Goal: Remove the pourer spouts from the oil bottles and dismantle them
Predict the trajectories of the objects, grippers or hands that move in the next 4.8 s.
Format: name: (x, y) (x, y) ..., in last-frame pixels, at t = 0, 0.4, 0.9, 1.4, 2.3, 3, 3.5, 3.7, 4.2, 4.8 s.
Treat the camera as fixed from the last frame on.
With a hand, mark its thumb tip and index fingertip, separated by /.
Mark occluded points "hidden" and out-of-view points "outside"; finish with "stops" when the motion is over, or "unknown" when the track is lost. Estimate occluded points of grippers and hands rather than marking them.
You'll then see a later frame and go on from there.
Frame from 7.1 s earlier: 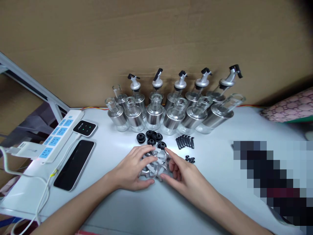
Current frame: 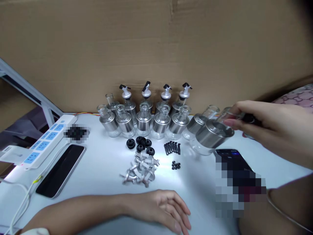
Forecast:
glass oil bottle with steel sleeve: (213, 134) (201, 130) (198, 127) (199, 127) (196, 127) stops
glass oil bottle with steel sleeve: (197, 125) (197, 117) (195, 113) stops
silver pourer spout body: hidden hidden hidden hidden (217, 144) (160, 179) (157, 181) (157, 177) (158, 173) (159, 176)
black spout lever: hidden hidden hidden hidden hidden (162, 167) (163, 176) stops
black ribbed rubber stopper: (248, 118) (227, 115) (222, 112) (221, 116) (214, 151) (158, 187) (154, 189) (153, 184) (154, 187) (155, 190)
left hand: outside/(187, 217) (184, 228)/(186, 214) (184, 227)/(184, 214) (184, 225)/(184, 214) (180, 222)/(182, 207) (157, 176)/(160, 197) (157, 163)/(154, 198) (152, 159)/(157, 197) (165, 180)/(152, 195) (165, 190)/(152, 192)
right hand: (220, 119)/(234, 128) (213, 119)/(216, 123) (208, 115)/(210, 118) (206, 122)/(206, 96) (202, 121)/(197, 115) (156, 187)/(154, 166) (160, 186)/(154, 168) (159, 183)/(156, 166) (161, 184)/(160, 167) (161, 180)/(157, 167)

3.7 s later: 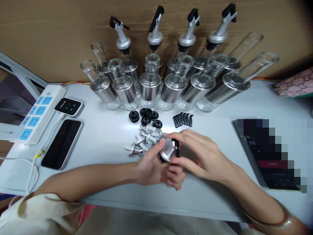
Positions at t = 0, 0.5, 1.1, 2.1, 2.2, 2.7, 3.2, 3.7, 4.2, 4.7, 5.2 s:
silver pourer spout body: (168, 151) (169, 147) (171, 151) (173, 161) (173, 162) (173, 166) (181, 183) (180, 176) (180, 175) (173, 162) (174, 157)
black spout lever: (176, 148) (178, 145) (177, 148) (176, 153) (176, 153) (177, 155) (208, 143) (197, 116) (192, 121) stops
small black spout tip cap: hidden hidden hidden hidden hidden hidden (179, 173) (178, 167) (179, 166) (169, 150) (172, 147)
black ribbed rubber stopper: (163, 159) (164, 161) (165, 164) (168, 171) (169, 173) (171, 175) hidden hidden hidden hidden (170, 168)
left hand: (160, 132)/(167, 169) (181, 156)/(161, 168) (179, 166)/(161, 165) (183, 174)/(161, 176) (183, 175)/(161, 177) (183, 173)/(162, 181) (202, 212)/(164, 195) (193, 211)/(165, 189) (198, 205)/(166, 189) (181, 184)/(162, 175) (184, 173)/(163, 172)
right hand: (172, 158)/(166, 140) (174, 159)/(170, 140) (173, 154)/(168, 141) (172, 153)/(173, 153) (172, 154)/(172, 154) (173, 155)/(176, 157) (216, 138)/(205, 149) (204, 117)/(201, 118) (198, 122)/(191, 123) (200, 122)/(194, 123) (195, 123)/(192, 124)

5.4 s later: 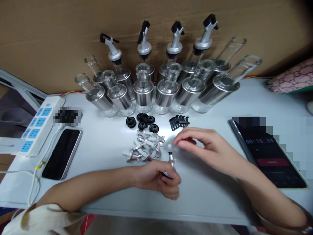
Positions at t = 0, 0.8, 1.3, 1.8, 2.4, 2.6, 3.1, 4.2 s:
silver pourer spout body: (172, 163) (181, 179) (181, 180) (180, 186) (183, 179) (181, 167) (181, 166) (182, 173)
small black spout tip cap: (170, 153) hidden hidden hidden hidden hidden hidden (187, 131)
left hand: (180, 181)/(160, 177) (195, 202)/(161, 188) (195, 204)/(162, 193) (189, 206)/(162, 196) (195, 196)/(168, 193) (181, 167)/(179, 180) (182, 154)/(171, 180) (190, 180)/(185, 184)
right hand: (178, 141)/(176, 145) (176, 168)/(202, 175) (175, 167)/(202, 173) (174, 170)/(198, 179) (174, 166)/(200, 172) (179, 152)/(201, 162) (184, 148)/(197, 163) (186, 131)/(185, 135)

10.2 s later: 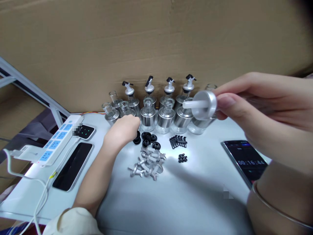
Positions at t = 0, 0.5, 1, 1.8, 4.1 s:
silver pourer spout body: (203, 104) (196, 107) (190, 111) hidden (187, 144)
left hand: (130, 132)/(134, 134) (132, 133)/(136, 131) (131, 134)/(136, 133) (145, 132)/(148, 131) (151, 133)/(156, 136)
right hand: (211, 103)/(209, 110) (206, 102)/(204, 109) (198, 105)/(201, 113) unknown

